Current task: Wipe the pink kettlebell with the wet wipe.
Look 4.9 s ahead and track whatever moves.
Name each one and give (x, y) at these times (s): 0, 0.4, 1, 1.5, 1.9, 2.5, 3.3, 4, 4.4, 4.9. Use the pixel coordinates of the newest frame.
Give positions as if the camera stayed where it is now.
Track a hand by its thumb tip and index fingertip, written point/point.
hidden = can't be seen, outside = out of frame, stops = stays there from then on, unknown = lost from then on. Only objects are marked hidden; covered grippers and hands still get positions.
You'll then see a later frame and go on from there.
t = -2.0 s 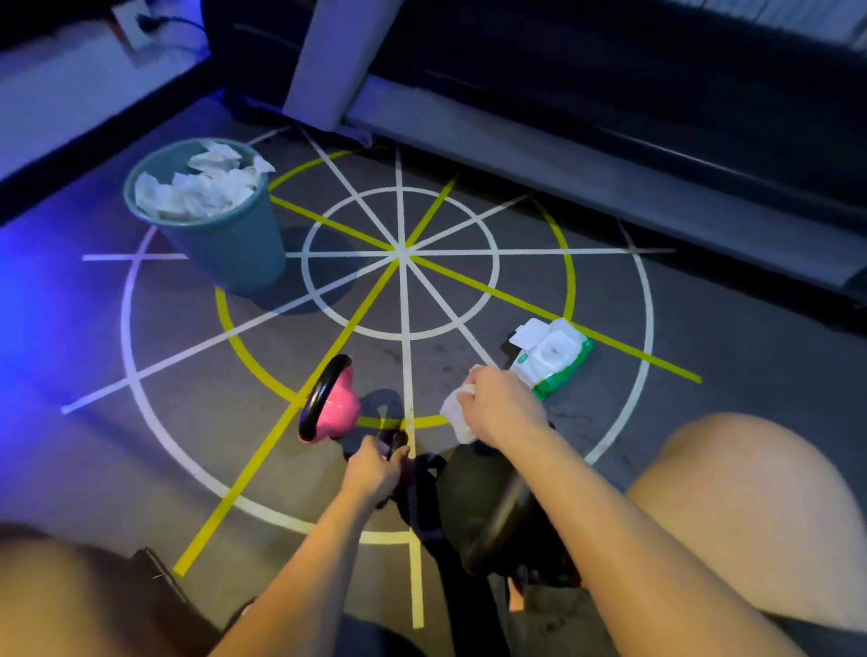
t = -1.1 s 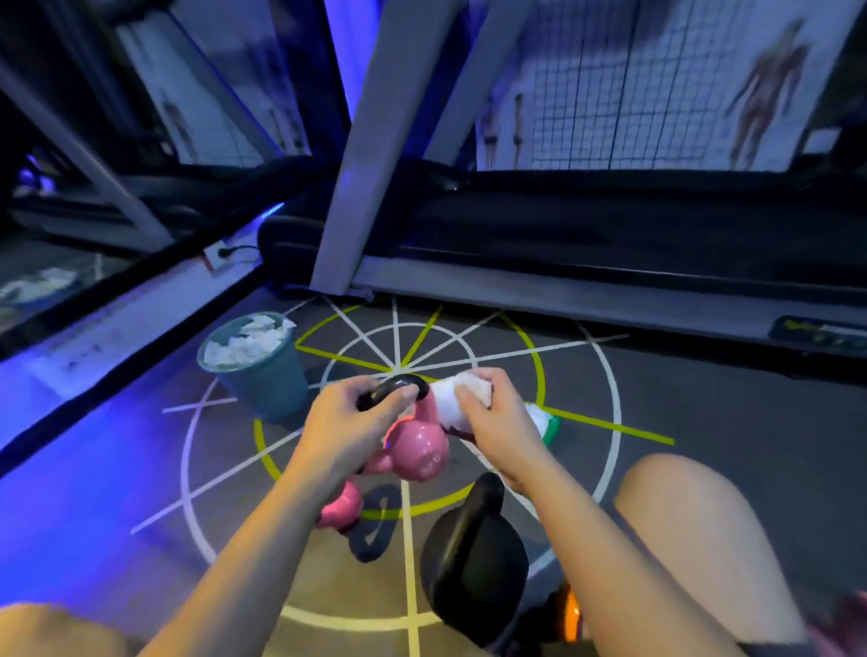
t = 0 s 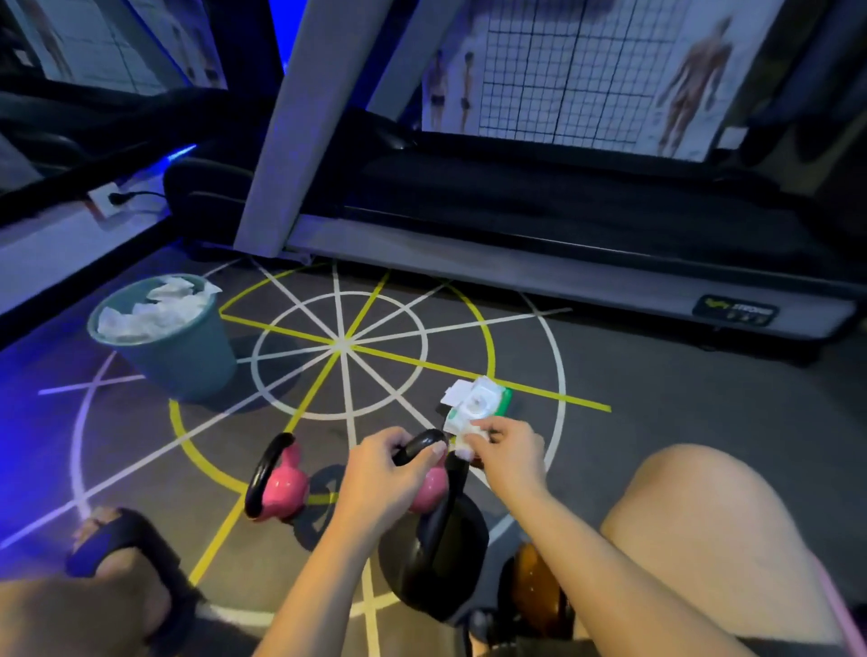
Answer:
pink kettlebell with black handle: (427, 477) (443, 466) (459, 470) (452, 470) (448, 467) (440, 456) (437, 456) (445, 459) (429, 450) (437, 455)
white wet wipe: (467, 439) (449, 418) (464, 417) (450, 408) (443, 400) (450, 391) (450, 397) (467, 403) (477, 391) (477, 406)
left hand: (440, 438)/(418, 464) (452, 433)/(435, 453) (473, 450)/(462, 448) (461, 440)/(452, 448) (446, 441)/(453, 436) (448, 475)/(432, 455) (461, 489)/(444, 461) (462, 497)/(453, 460) (463, 483)/(436, 448) (463, 493)/(443, 458)
right hand: (468, 442)/(462, 428) (472, 440)/(446, 414) (486, 437)/(470, 417) (475, 419)/(455, 396) (468, 425)/(444, 389) (457, 414)/(440, 400) (472, 406)/(447, 388) (490, 419)/(469, 393) (491, 414)/(475, 388) (478, 428)/(467, 416)

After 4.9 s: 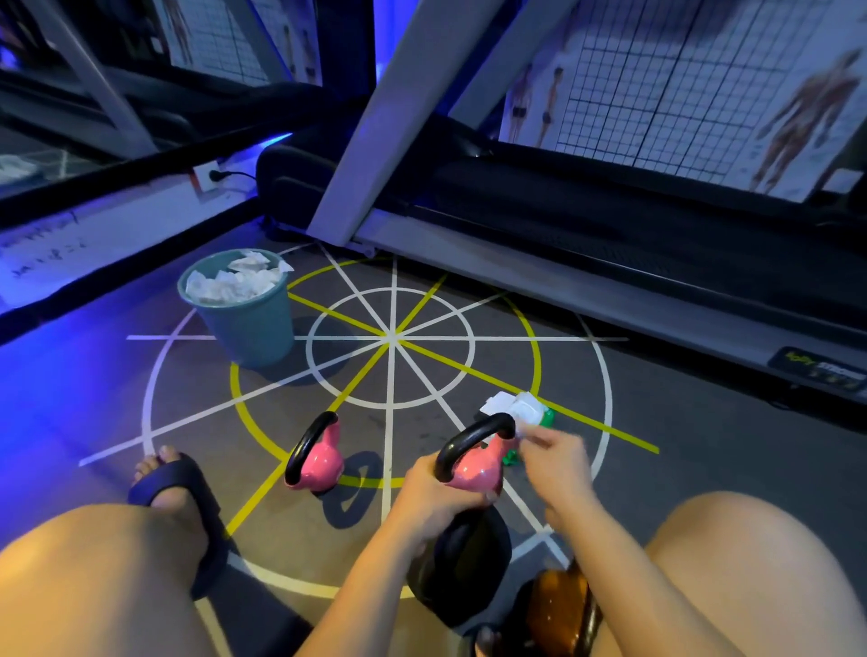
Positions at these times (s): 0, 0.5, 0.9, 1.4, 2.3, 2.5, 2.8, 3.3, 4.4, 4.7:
pink kettlebell with black handle: (477, 459) (481, 465) (484, 473) (472, 471) (471, 476) (470, 479) (468, 473) (471, 447) (470, 473) (474, 469)
white wet wipe: (523, 419) (513, 409) (486, 421) (453, 428) (475, 416) (447, 430) (463, 415) (445, 454) (470, 425) (491, 411)
left hand: (499, 502)/(483, 463) (493, 507)/(493, 471) (498, 503)/(499, 476) (490, 504)/(479, 492) (487, 515)/(463, 485) (481, 506)/(464, 490) (496, 504)/(434, 427) (486, 494)/(413, 419) (493, 502)/(445, 425) (497, 506)/(474, 469)
right hand: (521, 441)/(511, 427) (532, 436)/(510, 405) (515, 451)/(485, 417) (477, 473)/(465, 458) (510, 429)/(482, 423) (485, 445)/(452, 437) (507, 448)/(463, 415) (472, 496)/(439, 482) (498, 445)/(477, 437) (524, 426)/(496, 429)

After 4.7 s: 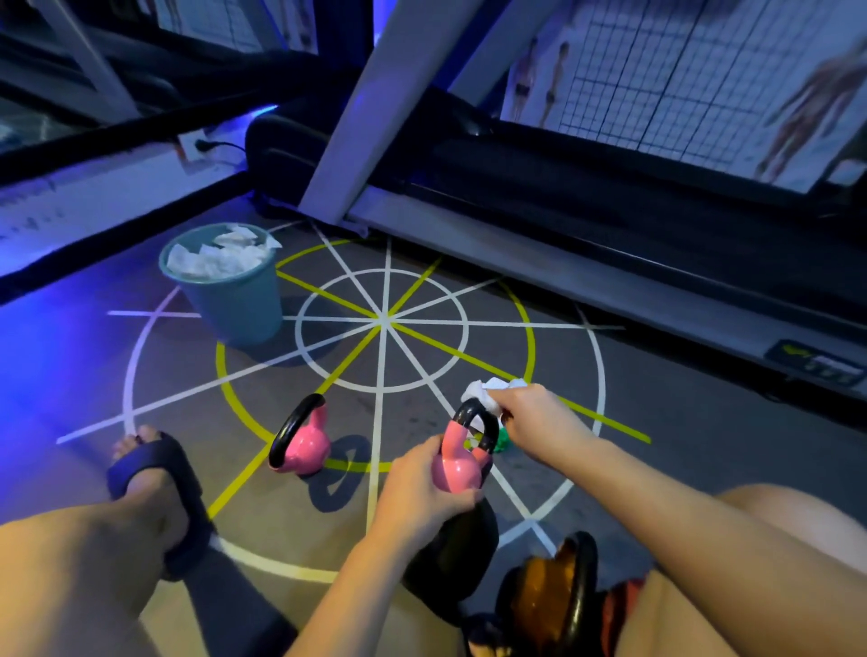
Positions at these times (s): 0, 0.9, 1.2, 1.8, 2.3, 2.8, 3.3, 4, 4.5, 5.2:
pink kettlebell with black handle: (462, 456) (475, 459) (481, 470) (468, 466) (461, 461) (465, 465) (443, 474) stops
white wet wipe: (482, 397) (476, 407) (474, 416) (486, 396) (504, 401) (468, 393) (477, 429) (478, 461) (468, 461) (474, 484)
left hand: (485, 495)/(463, 457) (501, 477)/(475, 434) (477, 444)/(474, 437) (445, 444)/(455, 414) (437, 439)/(444, 407) (443, 441)/(454, 408) (409, 449)/(407, 420) (481, 466)/(444, 455) (457, 459)/(457, 466) (460, 455)/(461, 442)
right hand: (516, 413)/(487, 416) (500, 422)/(491, 422) (494, 423)/(464, 393) (505, 407)/(476, 406) (497, 416)/(496, 441) (478, 391)/(456, 387) (454, 470)/(469, 454) (472, 481)/(470, 480) (467, 481)/(441, 460) (457, 521)/(442, 491)

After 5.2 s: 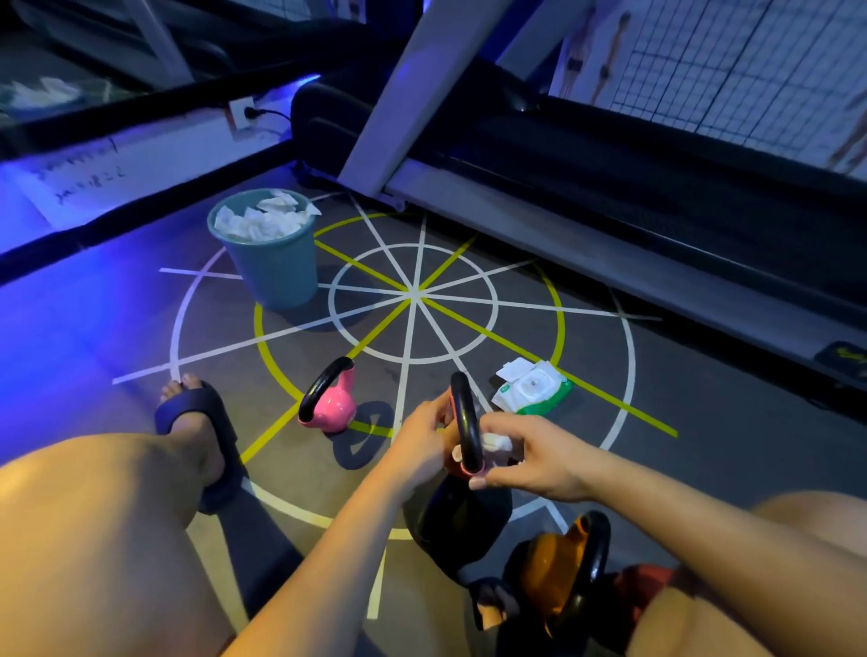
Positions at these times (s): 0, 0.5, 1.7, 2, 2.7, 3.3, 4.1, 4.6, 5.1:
pink kettlebell with black handle: (463, 436) (485, 412) (495, 419) (496, 442) (494, 415) (507, 410) (509, 412) (512, 404) (505, 414)
white wet wipe: (493, 446) (517, 429) (478, 461) (475, 455) (468, 442) (471, 438) (476, 441) (507, 417) (476, 434)
left hand: (481, 420)/(483, 408) (496, 403)/(499, 398) (495, 415)/(499, 402) (512, 419)/(530, 398) (498, 388)/(516, 382) (515, 389)/(528, 362) (523, 396)/(532, 371) (523, 391)/(535, 370) (512, 394)/(526, 366)
right hand: (474, 478)/(462, 450) (495, 454)/(482, 421) (508, 484)/(475, 458) (517, 464)/(517, 460) (474, 459)/(463, 437) (484, 487)/(474, 444) (491, 465)/(484, 468) (504, 416)/(493, 404) (475, 445)/(463, 451)

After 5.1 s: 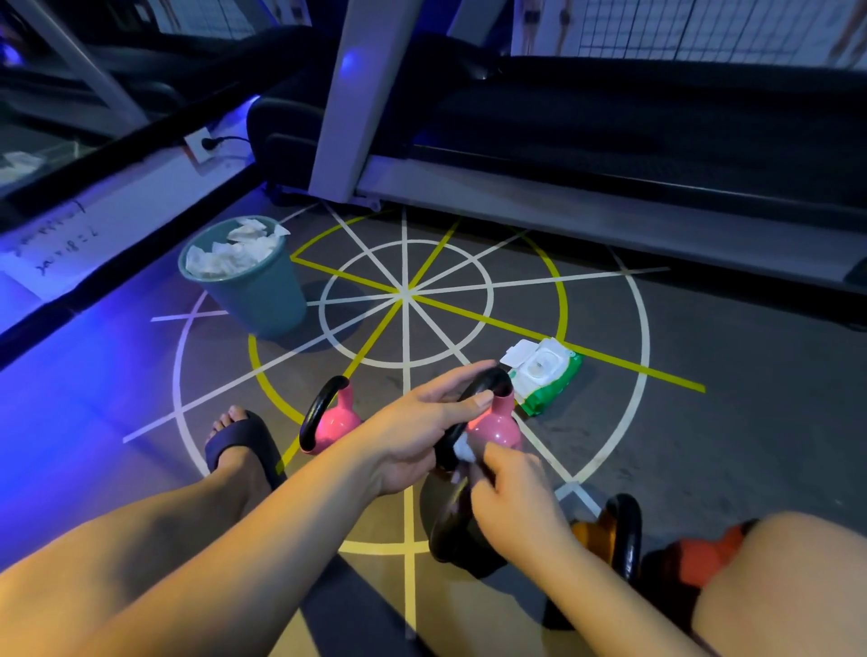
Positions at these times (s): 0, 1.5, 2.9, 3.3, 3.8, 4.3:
pink kettlebell with black handle: (490, 421) (502, 439) (483, 424) (496, 426) (500, 417) (503, 426)
white wet wipe: (465, 447) (533, 411) (500, 405) (517, 415) (522, 414) (535, 402)
left hand: (493, 399)/(506, 364) (522, 415)/(528, 373) (502, 377)/(518, 356) (518, 382)/(535, 358) (520, 373)/(534, 350) (521, 379)/(538, 358)
right hand: (466, 460)/(454, 468) (513, 412)/(507, 406) (511, 421)/(508, 388) (500, 414)/(511, 413) (514, 404)/(540, 426) (532, 392)/(538, 395)

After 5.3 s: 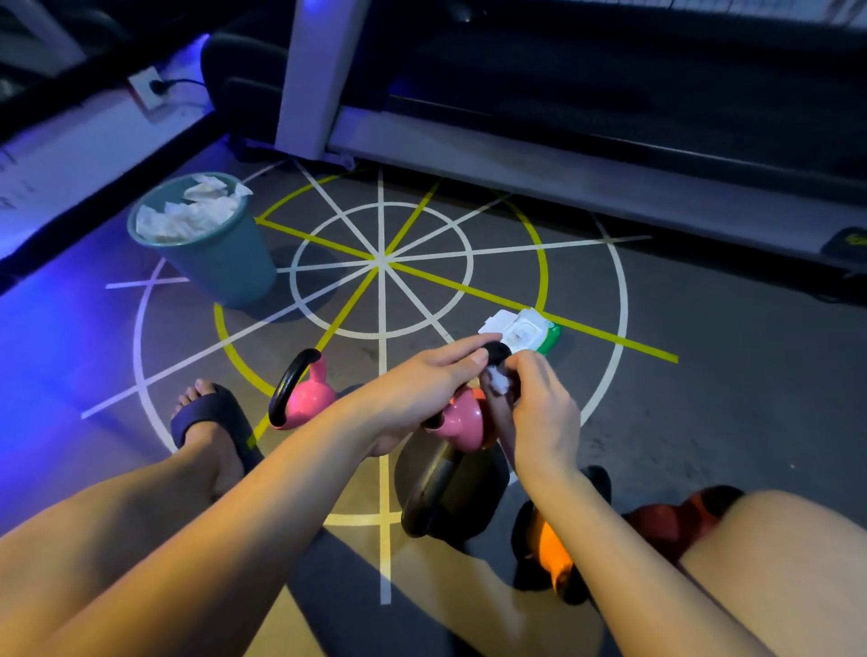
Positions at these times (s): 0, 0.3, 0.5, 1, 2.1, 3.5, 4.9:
white wet wipe: (499, 381) (494, 389) (485, 395) (523, 358) (490, 370) (513, 392) (497, 367)
left hand: (483, 348)/(505, 335) (486, 356)/(509, 341) (474, 349)/(499, 335) (453, 354)/(472, 333) (428, 350)/(457, 329) (474, 384)/(471, 351) (452, 401)/(431, 368)
right hand: (492, 381)/(505, 378) (505, 383)/(490, 397) (486, 397)/(482, 386) (527, 337)/(519, 347) (487, 385)/(507, 397) (468, 392)/(486, 395) (489, 375)/(490, 389)

